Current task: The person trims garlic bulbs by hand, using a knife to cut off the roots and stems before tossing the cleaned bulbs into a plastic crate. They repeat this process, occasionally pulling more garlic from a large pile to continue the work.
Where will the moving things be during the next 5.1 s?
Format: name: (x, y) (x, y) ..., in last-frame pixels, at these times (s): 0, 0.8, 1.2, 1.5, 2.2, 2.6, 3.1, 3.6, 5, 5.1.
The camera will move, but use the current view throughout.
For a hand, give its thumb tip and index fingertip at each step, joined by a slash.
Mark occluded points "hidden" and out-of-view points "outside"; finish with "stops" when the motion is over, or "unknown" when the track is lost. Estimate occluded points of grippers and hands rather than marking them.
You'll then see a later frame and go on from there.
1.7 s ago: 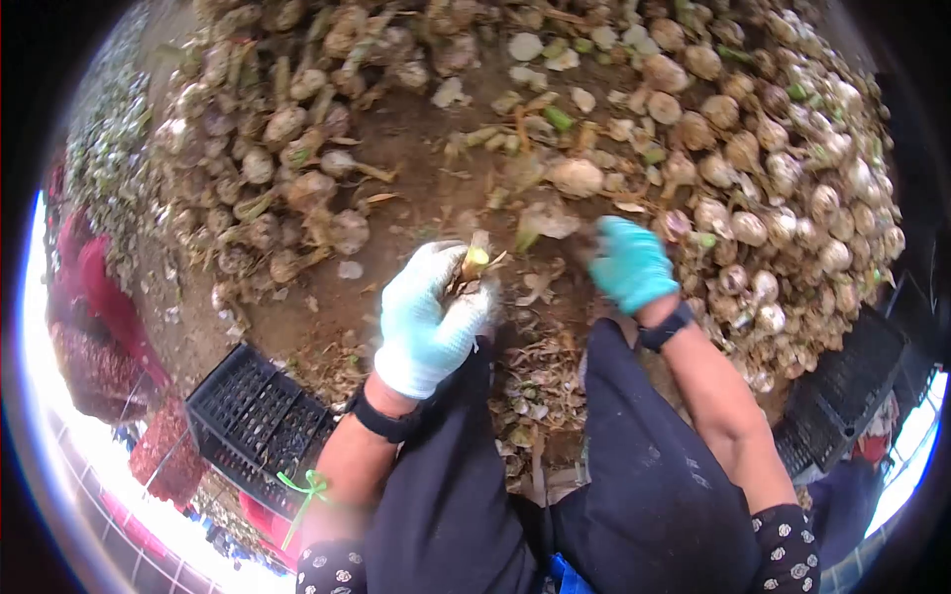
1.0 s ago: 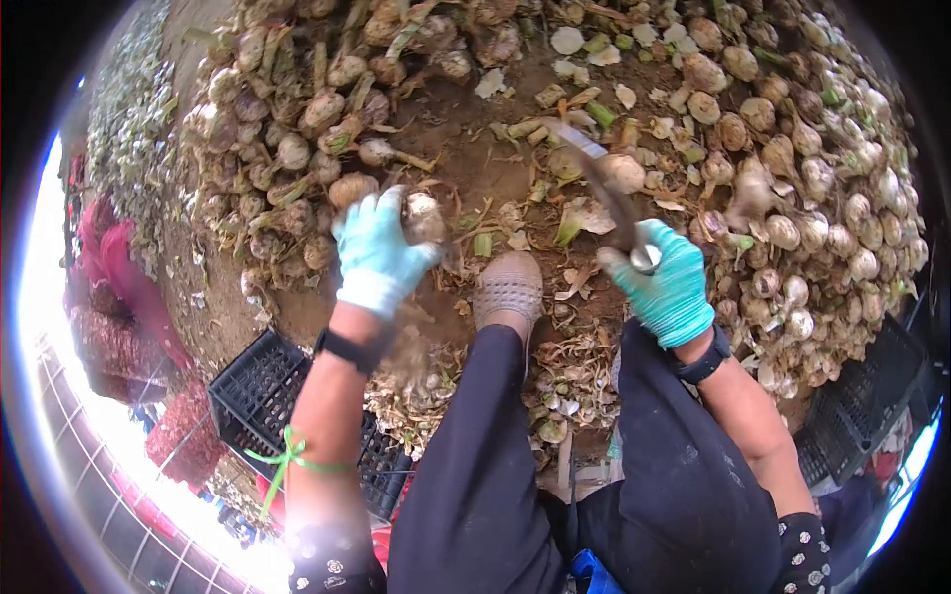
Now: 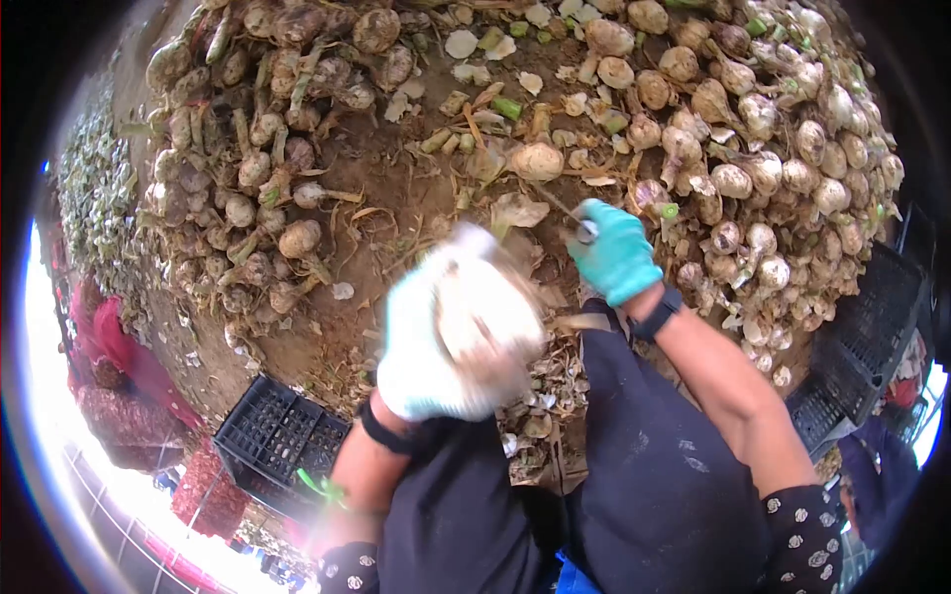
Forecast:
metal cleaver knife: (562, 209) (450, 252) (552, 178) (433, 250) (535, 149) (525, 187) (410, 295) (445, 300) (430, 270) (521, 216)
garlic bulb: (487, 315) (467, 295) (404, 281) (443, 286) (713, 210) hidden hidden hidden hidden hidden
garlic bulb: (299, 238) (299, 238) (299, 238) (299, 238) (299, 238) (285, 244) (427, 243) (433, 265) (433, 250) (423, 280)
left hand: (523, 351)/(499, 263) (452, 273)/(454, 254) (388, 255)/(383, 231) (451, 278)/(435, 239) (518, 351)/(525, 215) (312, 240)/(265, 253) (433, 283)/(399, 230) (480, 306)/(455, 269) (447, 276)/(442, 266) (425, 275)/(407, 260)
right hand: (572, 231)/(576, 223) (513, 268)/(515, 224) (554, 243)/(569, 225) (501, 267)/(502, 236) (550, 247)/(550, 226) (531, 265)/(545, 237) (503, 279)/(493, 257) (520, 266)/(516, 250) (515, 270)/(495, 236) (549, 233)/(547, 211)

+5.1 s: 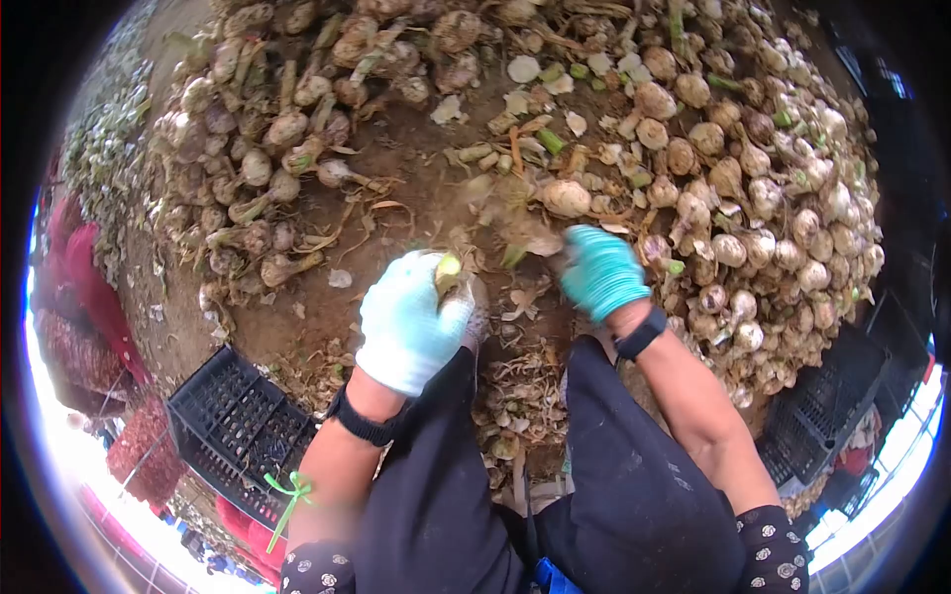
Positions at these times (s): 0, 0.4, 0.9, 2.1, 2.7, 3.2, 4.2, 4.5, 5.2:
metal cleaver knife: (544, 245) (585, 239) (570, 236) (614, 131) (502, 240) (603, 228) (623, 223) stops
garlic bulb: (278, 269) (278, 269) (277, 264) (497, 258) (485, 307) hidden hidden hidden hidden
left hand: (461, 280)/(445, 262) (340, 239)/(330, 221) (277, 266)/(274, 266) (538, 307)/(487, 193) (495, 284)/(489, 234) (540, 307)/(544, 227) (344, 157)/(292, 118) (255, 142)/(218, 137) (250, 196)/(208, 176)
right hand: (567, 266)/(569, 246) (567, 293)/(580, 283) (555, 296)/(584, 292) (574, 220)/(578, 225) (558, 258)/(556, 239) (591, 274)/(612, 268) (606, 271)/(616, 266) stops

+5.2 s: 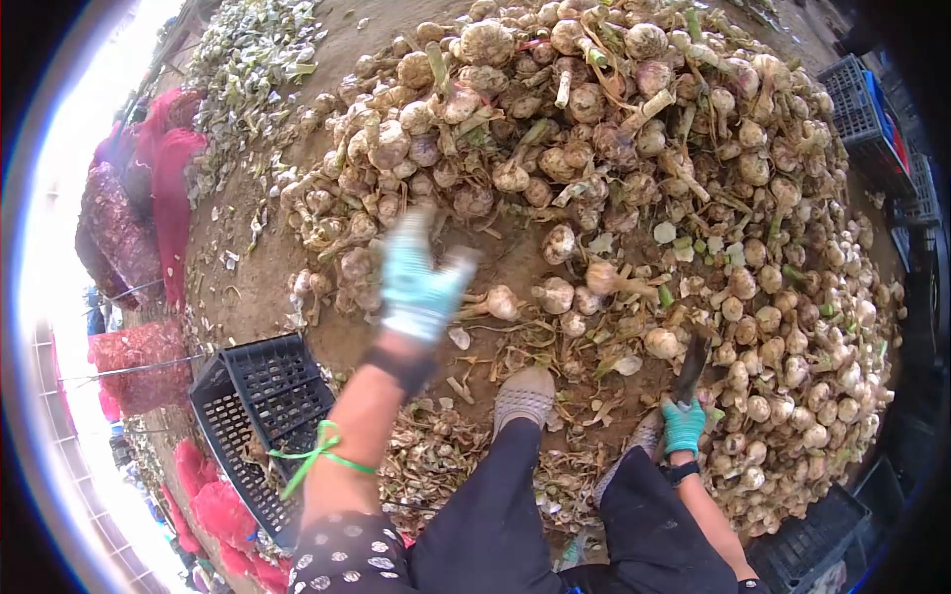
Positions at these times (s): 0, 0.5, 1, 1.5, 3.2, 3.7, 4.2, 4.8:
metal cleaver knife: (689, 368) (689, 364) (686, 369) (685, 365) (597, 394) (684, 327) (649, 350) (651, 350)
garlic bulb: hidden hidden hidden hidden (620, 364) (625, 400) (627, 384) (614, 393)
bunch of stemmed garlic bulbs: (361, 270) (371, 253) (477, 284) (490, 297) hidden hidden hidden hidden
left hand: (477, 252)/(438, 209) (375, 266)/(361, 255) (422, 312)/(403, 256) (344, 264)/(312, 261) (608, 357)/(619, 337) (641, 425)/(637, 377) (645, 418)/(632, 356) (628, 371)/(626, 356)
right hand: (666, 399)/(674, 398) (664, 398)/(670, 396) (660, 400)/(669, 398) (661, 399)/(669, 394) (647, 423)/(657, 390) (672, 371)/(674, 370) (650, 400)/(653, 387) (646, 404)/(657, 378)

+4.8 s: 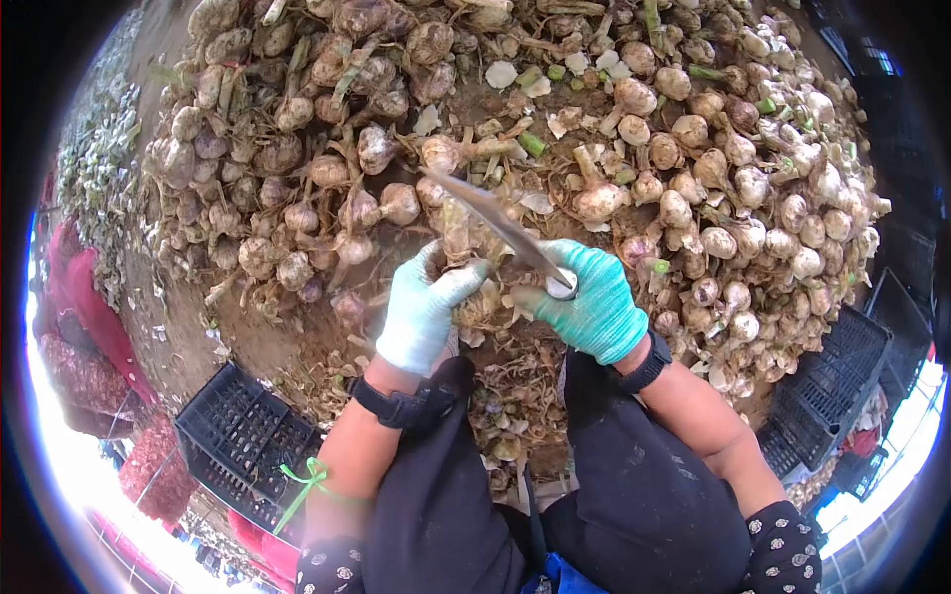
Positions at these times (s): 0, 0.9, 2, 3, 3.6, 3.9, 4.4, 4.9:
metal cleaver knife: (498, 223) (571, 229) (565, 190) (592, 187) (566, 187) (581, 219) (562, 147) (444, 305)
garlic bulb: (398, 203) hidden (488, 295) (480, 261) hidden hidden hidden hidden
garlic bulb: (440, 153) (440, 153) (440, 153) (440, 153) (474, 170) (459, 249) (454, 228) (462, 248)
left hand: (473, 264)/(476, 241) (398, 222)/(399, 179) (475, 277)/(496, 259) (487, 260)/(482, 216) (484, 178)/(470, 160) (471, 240)/(470, 222) (476, 255)/(440, 210) (437, 278)/(436, 240)
right hand: (518, 298)/(526, 255) (575, 259)/(584, 246) (564, 238)/(579, 227) (583, 257)/(592, 250) (574, 244)/(588, 227) (570, 244)/(582, 232) (506, 248)/(513, 237) (545, 293)/(526, 248)

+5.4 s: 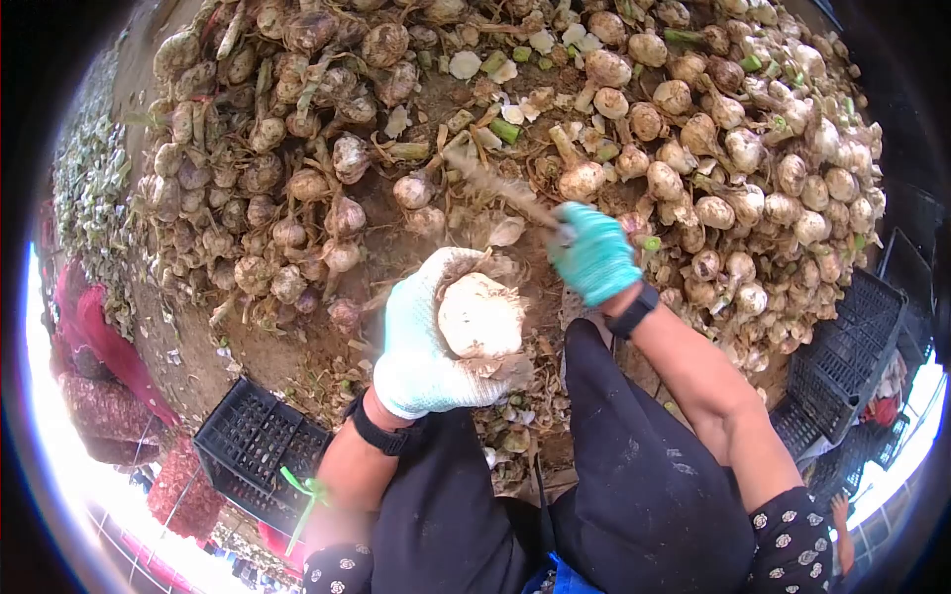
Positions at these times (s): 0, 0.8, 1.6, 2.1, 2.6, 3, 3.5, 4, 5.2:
metal cleaver knife: (508, 193) (519, 189) (576, 162) (572, 171) (404, 334) (474, 210) (527, 148) (550, 176) (416, 304)
garlic bulb: (480, 315) (446, 290) (449, 233) hidden hidden hidden hidden hidden hidden
garlic bulb: (340, 254) (340, 254) (340, 254) (340, 256) (410, 272) (453, 323) (450, 272) (380, 270) hidden
purplish garlic bulb: (345, 315) (345, 315) (345, 315) (345, 315) (345, 315) (345, 315) (345, 315) hidden (404, 260)
left hand: (523, 367)/(491, 264) (498, 333)/(455, 251) (473, 268)/(439, 211) (352, 262)/(315, 244) (343, 287)/(395, 228) (490, 343)/(464, 269) (418, 257)/(405, 223) (411, 273)/(384, 229) (386, 295)/(388, 243)
right hand: (548, 232)/(551, 231) (555, 234)/(550, 218) (555, 234)/(564, 225) (549, 242)/(558, 232) (509, 318)/(482, 276) (529, 247)/(527, 238) (478, 268)/(487, 241) (552, 240)/(560, 226) (514, 295)/(492, 263)

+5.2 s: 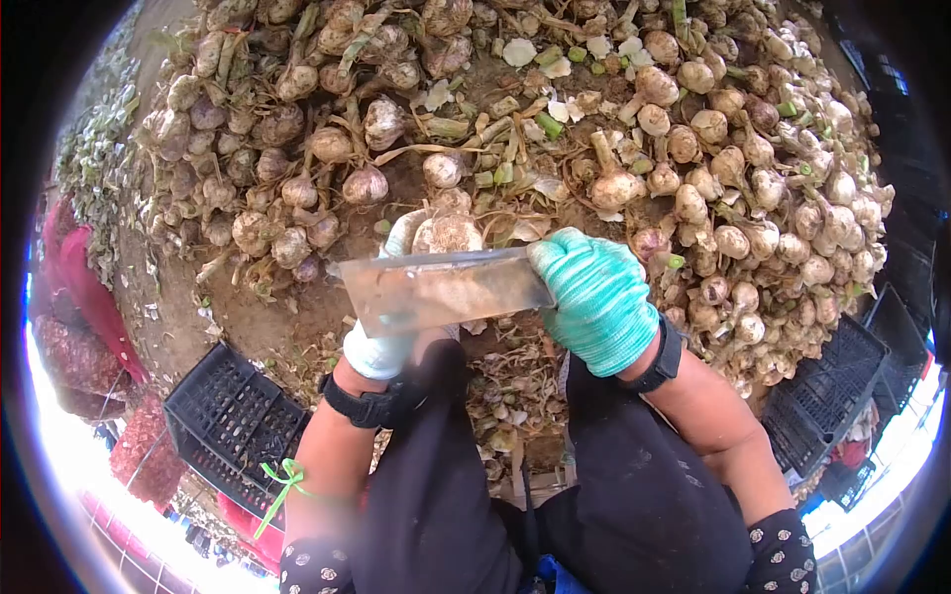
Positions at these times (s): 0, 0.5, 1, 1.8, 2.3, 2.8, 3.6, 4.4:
metal cleaver knife: (446, 288) (483, 266) (593, 144) (608, 167) (613, 183) (584, 202) (471, 279) (587, 155)
purplish garlic bulb: (447, 239) (502, 268) (510, 239) (440, 237) hidden hidden hidden hidden
garlic bulb: (450, 203) (450, 203) (450, 203) (450, 203) (450, 203) (450, 203) (478, 224) (515, 255)
left hand: (419, 274)/(423, 218) (516, 312)/(513, 241) (525, 266)/(470, 206) (377, 195)/(461, 156) (222, 79)/(274, 91) (331, 239)/(350, 188) (442, 242)/(443, 211) (555, 314)/(514, 202)
right hand: (550, 293)/(537, 257) (553, 262)/(554, 242) (538, 260)/(542, 237) (568, 247)/(583, 243) (573, 250)/(584, 248) (560, 271)/(569, 258) (566, 291)/(572, 262) (564, 243)/(557, 248)

